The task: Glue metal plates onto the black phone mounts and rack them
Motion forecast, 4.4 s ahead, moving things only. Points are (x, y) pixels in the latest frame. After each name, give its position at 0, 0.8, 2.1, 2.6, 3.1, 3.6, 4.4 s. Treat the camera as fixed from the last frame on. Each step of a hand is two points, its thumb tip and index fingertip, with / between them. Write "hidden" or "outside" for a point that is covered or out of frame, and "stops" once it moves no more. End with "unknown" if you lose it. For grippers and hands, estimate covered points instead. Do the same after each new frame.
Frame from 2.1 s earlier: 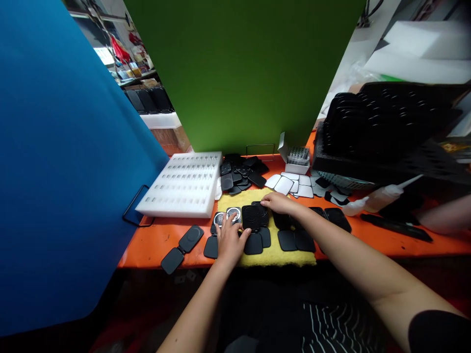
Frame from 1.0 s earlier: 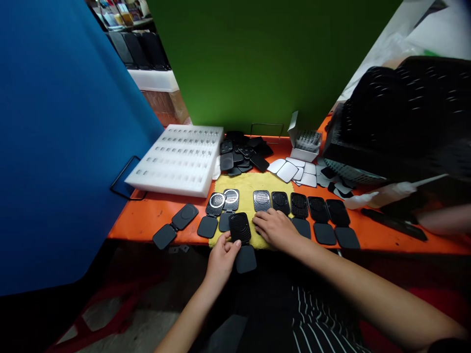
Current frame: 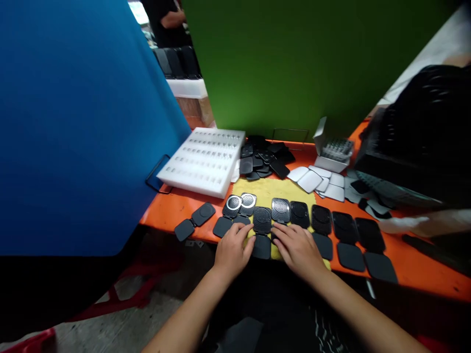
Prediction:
thin metal ring: hidden hidden hidden (264, 248) (263, 238) (285, 202) (279, 207)
left hand: (251, 238)/(253, 225) (173, 169)/(169, 172) (207, 199)/(213, 203) (259, 238)/(263, 239) (256, 230)/(261, 232) (289, 243)/(286, 225) (295, 250)/(289, 226)
right hand: (279, 243)/(272, 232) (246, 223)/(239, 216) (270, 203)/(270, 206) (262, 207)/(262, 210) (270, 223)/(266, 227) (292, 196)/(289, 196) (283, 197)/(281, 198)

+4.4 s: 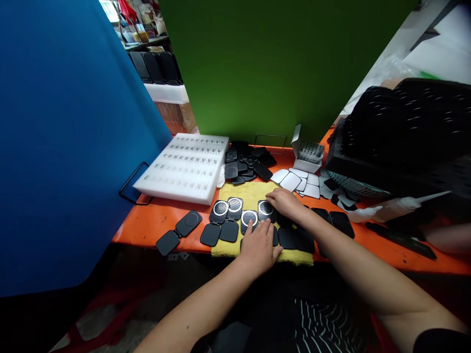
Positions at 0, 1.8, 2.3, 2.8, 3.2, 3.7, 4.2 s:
thin metal ring: hidden hidden (224, 190) (290, 200) (285, 207) (282, 209) (281, 211)
thin metal ring: hidden hidden hidden hidden (233, 220) (292, 248) (291, 246)
left hand: (283, 247)/(275, 225) (145, 170)/(141, 170) (207, 185)/(206, 184) (166, 168)/(162, 169) (227, 200)/(231, 203) (295, 238)/(290, 239) (293, 234)/(289, 239)
right hand: (268, 197)/(267, 199) (245, 216)/(240, 213) (225, 187)/(222, 189) (300, 201)/(294, 195) (293, 200)/(291, 206) (286, 200)/(285, 202) (300, 203)/(295, 204)

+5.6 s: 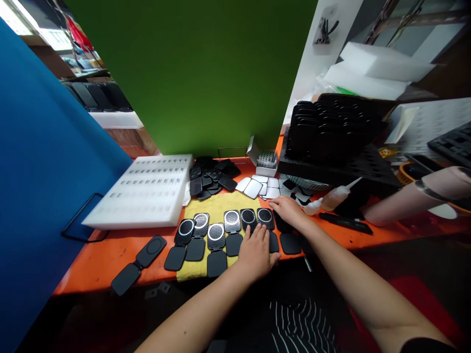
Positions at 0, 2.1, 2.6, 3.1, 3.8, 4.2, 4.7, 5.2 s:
thin metal ring: hidden hidden hidden hidden (245, 190) (282, 203) (282, 214) (281, 214)
thin metal ring: hidden hidden hidden hidden hidden hidden (275, 259) (287, 243)
left hand: (281, 252)/(271, 231) (122, 204)/(124, 201) (116, 198)/(113, 199) (111, 190)/(112, 192) (110, 202)/(108, 203) unknown
right hand: (271, 203)/(268, 205) (234, 258)/(226, 245) unknown

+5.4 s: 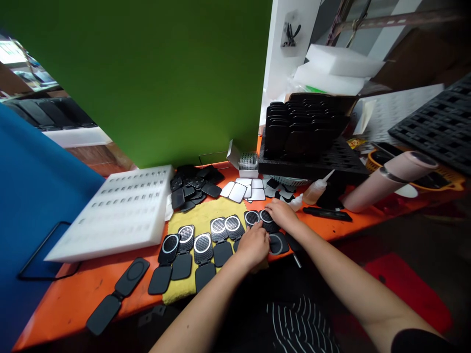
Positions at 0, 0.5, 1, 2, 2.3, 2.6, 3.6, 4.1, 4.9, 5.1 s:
black folding phone mount: (292, 240) (292, 240) (292, 240) (292, 240) (292, 240) (292, 240) (292, 240) (292, 231) stops
thin metal ring: (274, 243) (274, 239) (289, 216) (283, 213) (283, 213) (283, 213) (283, 213) hidden hidden hidden
left hand: (268, 233)/(269, 238) (267, 231)/(270, 236) (280, 241)/(274, 222) unknown
right hand: (267, 208)/(267, 211) (281, 221)/(276, 219) (293, 210)/(289, 210) (298, 207)/(304, 201) (291, 196)/(296, 191) (288, 197)/(296, 190) (302, 200)/(310, 189) (273, 206)/(270, 206) (264, 207)/(265, 209) (266, 208)/(266, 209)

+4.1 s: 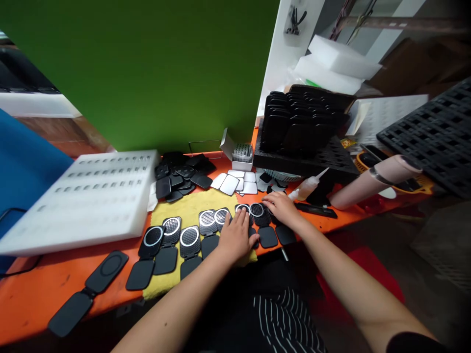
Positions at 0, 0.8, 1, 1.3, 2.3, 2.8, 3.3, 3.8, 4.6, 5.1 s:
black folding phone mount: (222, 224) (222, 224) (222, 224) (222, 224) (222, 224) (222, 224) (222, 224) (222, 224) (222, 224) (227, 233)
black folding phone mount: (243, 214) (243, 214) (243, 214) (243, 214) (243, 214) (243, 214) (243, 214) (243, 214) (247, 226) (244, 220)
black folding phone mount: (283, 227) (280, 227) (280, 227) (281, 228) (281, 226) (277, 214) (280, 221) stops
right hand: (265, 201)/(262, 201) (256, 202)/(256, 203) (257, 202)/(257, 203) (260, 201)/(260, 202) (268, 200)/(265, 200) (270, 221)/(264, 216) (279, 229)/(285, 213) (281, 226)/(286, 212) (257, 235)/(252, 225) (241, 242)/(233, 230)

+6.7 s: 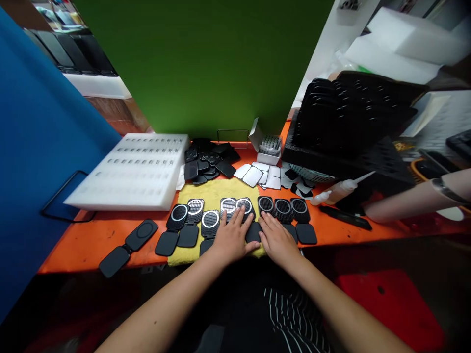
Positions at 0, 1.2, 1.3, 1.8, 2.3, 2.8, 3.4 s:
left hand: (261, 244)/(254, 215) (275, 241)/(276, 214) (276, 241)/(277, 214) (243, 259)/(243, 229) (214, 264)/(214, 230) (181, 234)/(178, 219) (175, 237)/(175, 226)
right hand: (263, 233)/(258, 218) (281, 234)/(279, 218) (281, 234)/(280, 217) (244, 237)/(237, 222) (221, 229)/(216, 216) (200, 223)/(191, 217) (196, 222)/(189, 217)

